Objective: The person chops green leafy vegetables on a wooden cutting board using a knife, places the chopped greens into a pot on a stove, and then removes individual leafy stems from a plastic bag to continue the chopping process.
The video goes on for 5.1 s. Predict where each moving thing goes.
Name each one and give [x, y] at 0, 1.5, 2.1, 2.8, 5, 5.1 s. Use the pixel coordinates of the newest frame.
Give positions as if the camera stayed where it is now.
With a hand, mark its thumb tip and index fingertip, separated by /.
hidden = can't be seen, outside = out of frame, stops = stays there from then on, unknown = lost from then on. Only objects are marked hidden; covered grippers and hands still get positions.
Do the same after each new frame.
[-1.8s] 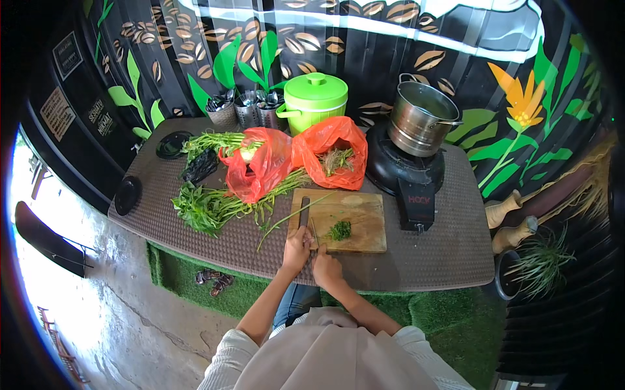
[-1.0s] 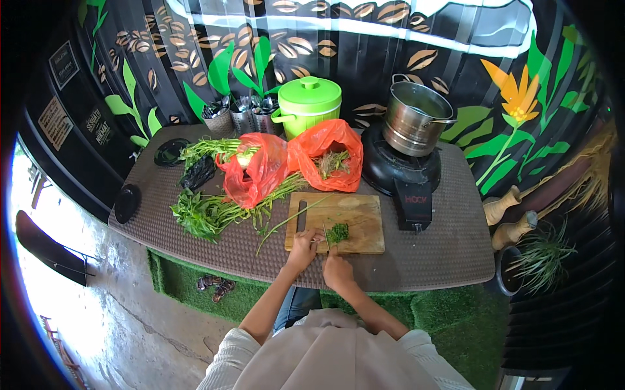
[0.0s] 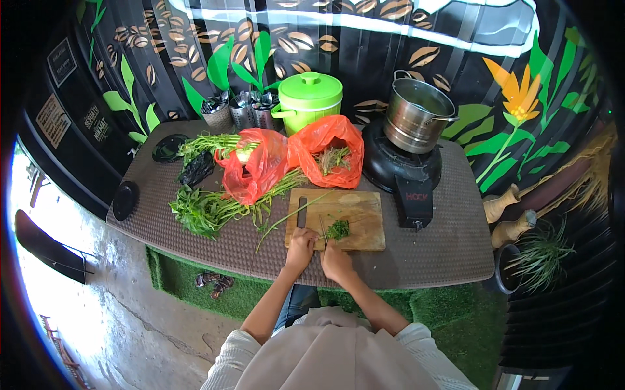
small kitchen knife with black handle: [323, 231] [318, 226] [317, 227] [314, 225] [341, 223] [340, 223]
left hand: [313, 239]/[316, 236] [313, 239]/[315, 235] [311, 239]/[310, 232] [309, 242]/[310, 232] [319, 200]/[317, 195] [315, 203]/[316, 199]
right hand: [323, 252]/[331, 244] [319, 248]/[328, 242] [318, 250]/[326, 242] [316, 248]/[324, 241] [341, 243]/[348, 242] [340, 242]/[347, 240]

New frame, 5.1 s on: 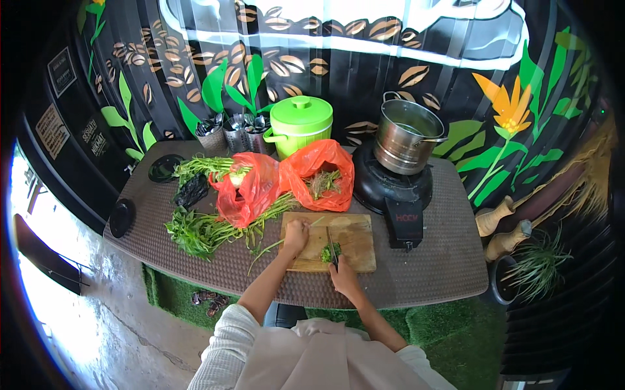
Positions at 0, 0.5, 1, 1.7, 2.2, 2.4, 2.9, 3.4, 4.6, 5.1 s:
small kitchen knife with black handle: [331, 246] [326, 262] [322, 258] [325, 253] [323, 251] [323, 250] [321, 249] stops
long thin green stem: [280, 241] [267, 261] [269, 265] stops
left hand: [306, 226]/[307, 222] [295, 246]/[296, 240] [304, 259]/[302, 254] [314, 259]/[314, 256] stops
right hand: [331, 263]/[338, 262] [323, 270]/[332, 268] [326, 273]/[333, 271] [330, 266]/[337, 264] [326, 269]/[333, 265] [326, 267]/[334, 262] [325, 268]/[332, 264] [325, 271]/[331, 266] [320, 269]/[328, 265] [318, 272]/[328, 267]

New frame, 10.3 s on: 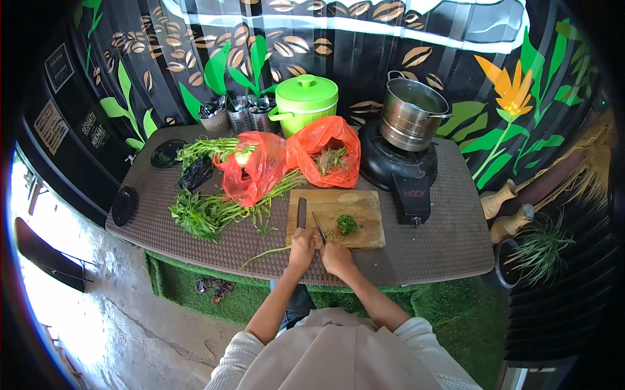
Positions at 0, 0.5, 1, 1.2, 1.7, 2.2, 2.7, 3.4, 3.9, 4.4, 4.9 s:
left hand: [312, 239]/[315, 234] [316, 238]/[315, 237] [318, 239]/[321, 236] [318, 239]/[320, 236] [319, 241]/[322, 237] [316, 241]/[319, 239] [317, 242]/[319, 236] [315, 241]/[315, 237] [318, 244]/[315, 239] [324, 236]/[321, 235] [323, 237]/[324, 235]

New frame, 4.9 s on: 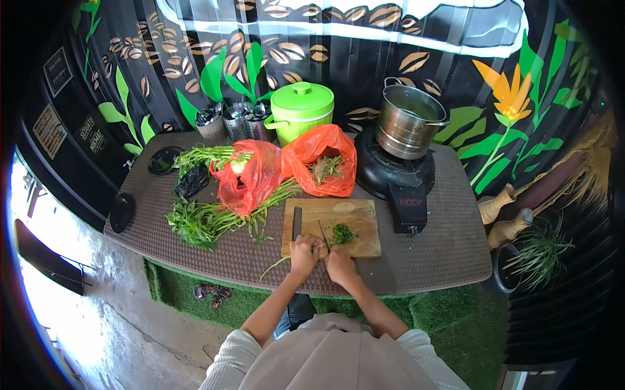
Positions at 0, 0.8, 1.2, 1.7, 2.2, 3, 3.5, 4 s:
right hand: [328, 257]/[335, 254] [323, 260]/[332, 253] [325, 257]/[332, 253] [321, 260]/[330, 257] [323, 256]/[330, 255] [321, 256]/[328, 254] [315, 262]/[323, 258] [324, 262]/[333, 259]

